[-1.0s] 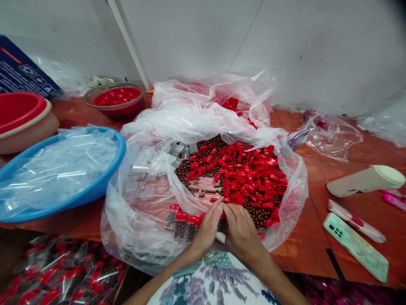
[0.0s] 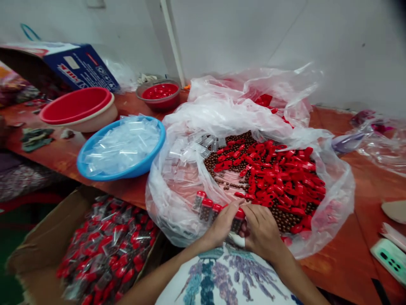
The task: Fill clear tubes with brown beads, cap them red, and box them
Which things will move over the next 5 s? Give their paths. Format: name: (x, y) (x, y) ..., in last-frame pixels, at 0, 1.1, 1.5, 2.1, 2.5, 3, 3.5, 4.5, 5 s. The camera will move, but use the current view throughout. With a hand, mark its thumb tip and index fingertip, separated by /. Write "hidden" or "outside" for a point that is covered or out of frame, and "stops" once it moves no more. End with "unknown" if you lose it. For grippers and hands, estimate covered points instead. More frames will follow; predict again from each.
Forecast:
bunch of red-capped bead tubes: (213, 212) (214, 229) (164, 223) hidden hidden hidden hidden hidden hidden
clear plastic tube: hidden hidden hidden hidden hidden hidden (208, 164) (234, 169) (244, 173)
left hand: (239, 204)/(246, 201) (222, 235)/(216, 208) (181, 229)/(176, 194) unknown
right hand: (239, 229)/(238, 205) (222, 241)/(227, 208) (183, 235)/(192, 191) (136, 261)/(125, 233) (211, 222)/(202, 211) (229, 155)/(232, 143) (228, 173)/(226, 164) (272, 198)/(263, 187) (271, 199)/(263, 188)

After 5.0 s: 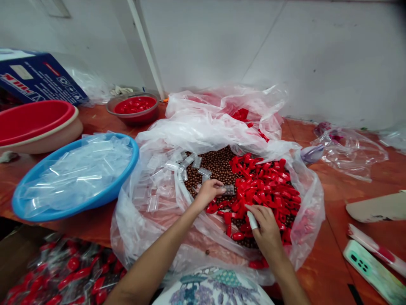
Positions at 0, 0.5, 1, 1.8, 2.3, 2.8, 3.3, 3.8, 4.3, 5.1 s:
clear plastic tube: (227, 191) (207, 191) (193, 202) (190, 204) (196, 206) (194, 211) (181, 216) (187, 215) (195, 209) (213, 215)
red cap: hidden hidden hidden (207, 197) (221, 203) (225, 214) (171, 130) hidden hidden hidden
red cap: hidden hidden hidden hidden hidden hidden hidden hidden (208, 208) (222, 209)
left hand: (226, 191)/(224, 187) (207, 196)/(205, 187) (194, 207)/(192, 200) (187, 209)/(187, 202) (191, 213)/(191, 205) (188, 218)/(189, 210) (175, 223)/(176, 214) (180, 224)/(181, 214) (190, 220)/(190, 207) (217, 219)/(217, 207)
right hand: (253, 218)/(245, 207) (231, 218)/(226, 214) (215, 205)/(209, 192) (205, 204)/(202, 198) (217, 212)/(214, 206) (222, 220)/(219, 211) (175, 134)/(168, 128) (224, 186)/(220, 179) (209, 213)/(205, 208) (231, 220)/(222, 207)

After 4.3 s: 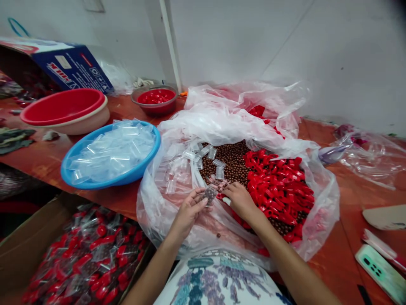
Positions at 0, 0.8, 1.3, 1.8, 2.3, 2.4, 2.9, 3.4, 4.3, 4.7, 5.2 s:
clear plastic tube: (210, 194) (226, 201) (234, 203) (229, 213) (234, 219) (234, 219) (229, 228) (213, 228) stops
red cap: (220, 196) (236, 197) (242, 196) (235, 204) (237, 206) (237, 206) (231, 217) (215, 218) stops
clear plastic tube: (219, 172) (219, 172) (219, 172) (219, 172) (219, 172) (219, 172) (219, 172) (217, 170) (236, 178) (236, 181) (234, 183)
left hand: (208, 200)/(207, 190) (232, 203)/(232, 194) (239, 199)/(239, 195) (235, 194)/(237, 190) (230, 193)/(241, 195) (232, 194)/(240, 195) (230, 207)/(237, 203) (216, 172)/(222, 172) (241, 180)/(243, 176) (243, 179)/(241, 175) (237, 188)/(238, 178)
right hand: (223, 199)/(218, 194) (245, 206)/(238, 193) (237, 211)/(243, 192) (246, 217)/(249, 202) (234, 226)/(241, 198) (232, 227)/(240, 199) (226, 236)/(231, 209) (236, 222)/(226, 212) (269, 193)/(263, 183) (262, 177)/(256, 169) (250, 183)/(246, 177)

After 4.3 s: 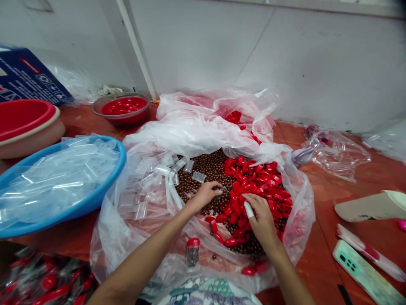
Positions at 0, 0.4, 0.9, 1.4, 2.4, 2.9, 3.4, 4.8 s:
clear plastic tube: (217, 190) (216, 195) (210, 201) (205, 203) (206, 209) (208, 217) (208, 218) (215, 240)
red cap: hidden hidden hidden hidden (237, 192) (219, 213) (238, 200) (218, 227)
left hand: (221, 193)/(224, 187) (221, 193)/(220, 188) (213, 208)/(215, 195) (208, 209)/(210, 195) (208, 214)/(210, 202) (208, 219)/(213, 208) (207, 221)/(210, 210) (211, 217)/(220, 213)
right hand: (249, 206)/(242, 195) (241, 188)/(235, 180) (230, 195)/(226, 189) (238, 194)/(231, 188) (236, 194)/(233, 187) (218, 219)/(210, 212) (238, 194)/(234, 188) (211, 246)/(212, 222)

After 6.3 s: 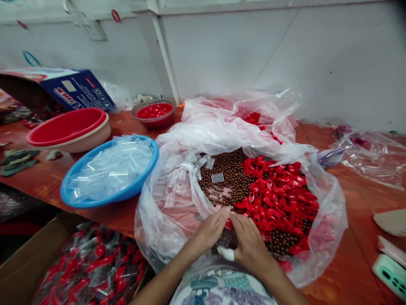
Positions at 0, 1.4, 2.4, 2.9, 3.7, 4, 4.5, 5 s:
clear plastic tube: (225, 236) (214, 244) (214, 244) (214, 244) (214, 244) (214, 244) hidden hidden
red cap: (228, 224) (215, 233) stops
clear plastic tube: (218, 178) (233, 180) (228, 189) (226, 198) (223, 204) (220, 204) (208, 214) (210, 213)
red cap: hidden hidden (235, 170) (235, 170) (233, 164) (235, 164) (203, 187) hidden
left hand: (227, 212)/(234, 206) (234, 186)/(235, 178) (234, 197)/(229, 186) (233, 204)/(231, 194) (229, 211)/(226, 199) (226, 212)/(223, 202) (216, 222)/(215, 208) (217, 221)/(216, 209)
right hand: (227, 244)/(228, 217) (264, 191)/(258, 182) (247, 171)/(245, 170) (255, 176)/(246, 169) (233, 170)/(232, 163) (236, 170)/(236, 168) (206, 182)/(203, 174) (228, 164)/(223, 153)

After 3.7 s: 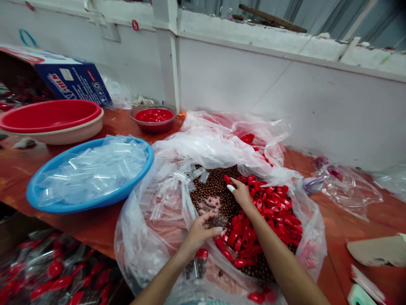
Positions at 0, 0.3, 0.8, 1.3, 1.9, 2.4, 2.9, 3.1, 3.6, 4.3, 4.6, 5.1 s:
clear plastic tube: (218, 222) (215, 222) (203, 231) (204, 231) (220, 228) (222, 229) (226, 236) (227, 240) (227, 243) (224, 254) (224, 258) (217, 258)
red cap: (228, 180) (232, 181) (200, 202) hidden hidden hidden hidden hidden hidden hidden hidden hidden
red cap: hidden hidden hidden hidden (238, 188) (233, 213) (235, 226) (235, 229) (231, 231) (226, 238) (226, 243) (218, 242)
left hand: (223, 230)/(220, 217) (220, 230)/(216, 219) (210, 241)/(208, 225) (211, 240)/(209, 226) (227, 236)/(224, 224) (230, 234)/(230, 220) (234, 242)/(237, 230) (234, 245)/(237, 234) (232, 246)/(235, 240) (226, 227)/(235, 243) (227, 230)/(236, 245) (219, 232)/(228, 230)
right hand: (228, 186)/(227, 179) (232, 188)/(232, 185) (204, 196)/(202, 188) (226, 180)/(222, 169) (239, 194)/(239, 191) (236, 225)/(233, 215) (245, 243)/(236, 231) (247, 247)/(238, 234) (227, 252)/(235, 229) (225, 263)/(233, 237) (225, 263)/(228, 235) (221, 270)/(223, 239)

